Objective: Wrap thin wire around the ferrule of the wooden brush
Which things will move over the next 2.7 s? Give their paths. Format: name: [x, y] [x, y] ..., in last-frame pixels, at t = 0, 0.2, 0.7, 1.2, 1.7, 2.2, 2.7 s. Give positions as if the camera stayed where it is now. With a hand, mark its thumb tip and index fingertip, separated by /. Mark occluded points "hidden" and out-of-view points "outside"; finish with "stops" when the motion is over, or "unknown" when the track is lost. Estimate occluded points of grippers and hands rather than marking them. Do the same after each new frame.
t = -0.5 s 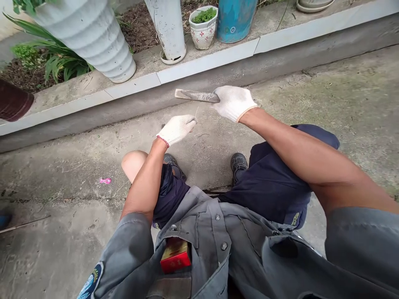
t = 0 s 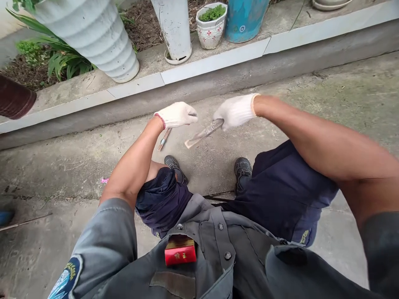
flat wooden stick: [213, 127] [201, 92] [216, 95] [218, 89] [221, 82] [223, 74] [225, 66]
small wooden brush with metal ferrule: [165, 139] [163, 136] [164, 132] [163, 129] [177, 128] [188, 125] [197, 126]
thin wire: [209, 130] [199, 91] [201, 103] [182, 84] [206, 86] [206, 96] [215, 65]
left hand: [195, 120]/[193, 125] [193, 106]/[190, 115] [186, 111]/[184, 118] [176, 100]/[176, 108] [190, 101]/[190, 110] [192, 103]/[192, 110] [197, 101]/[201, 107]
right hand: [224, 127]/[225, 123] [206, 107]/[212, 103] [210, 103]/[216, 102] unknown

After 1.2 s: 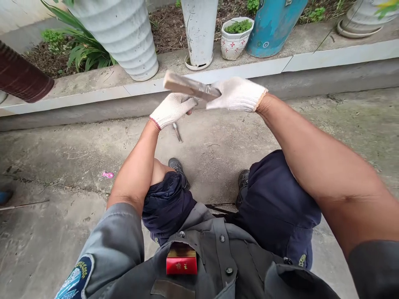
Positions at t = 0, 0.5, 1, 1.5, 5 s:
flat wooden stick: [237, 98] [241, 92] [244, 85] [248, 76] hidden
small wooden brush with metal ferrule: [176, 131] [191, 132] [202, 130] [212, 132] [225, 161]
thin wire: [203, 89] [225, 94] [225, 104] [239, 74] [249, 130]
left hand: [194, 104]/[192, 112] [207, 107]/[206, 116] [210, 109]/[208, 115] [216, 108]/[219, 114] [237, 117]/[229, 123]

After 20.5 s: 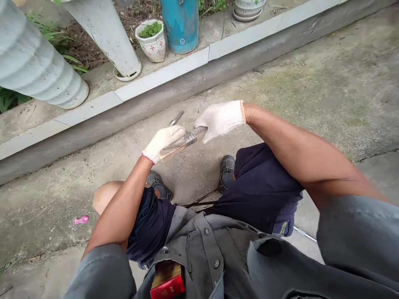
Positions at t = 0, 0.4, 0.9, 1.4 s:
flat wooden stick: [190, 137] [199, 116] [202, 159] [221, 127]
thin wire: [190, 137] [188, 118] [204, 157] [206, 135]
left hand: [184, 131]/[183, 139] [187, 142]/[186, 149] [187, 150]/[186, 155] [198, 157]/[194, 161]
right hand: [203, 139]/[208, 132] [203, 122]/[206, 118] [208, 159]/[216, 150] [221, 134]/[221, 133]

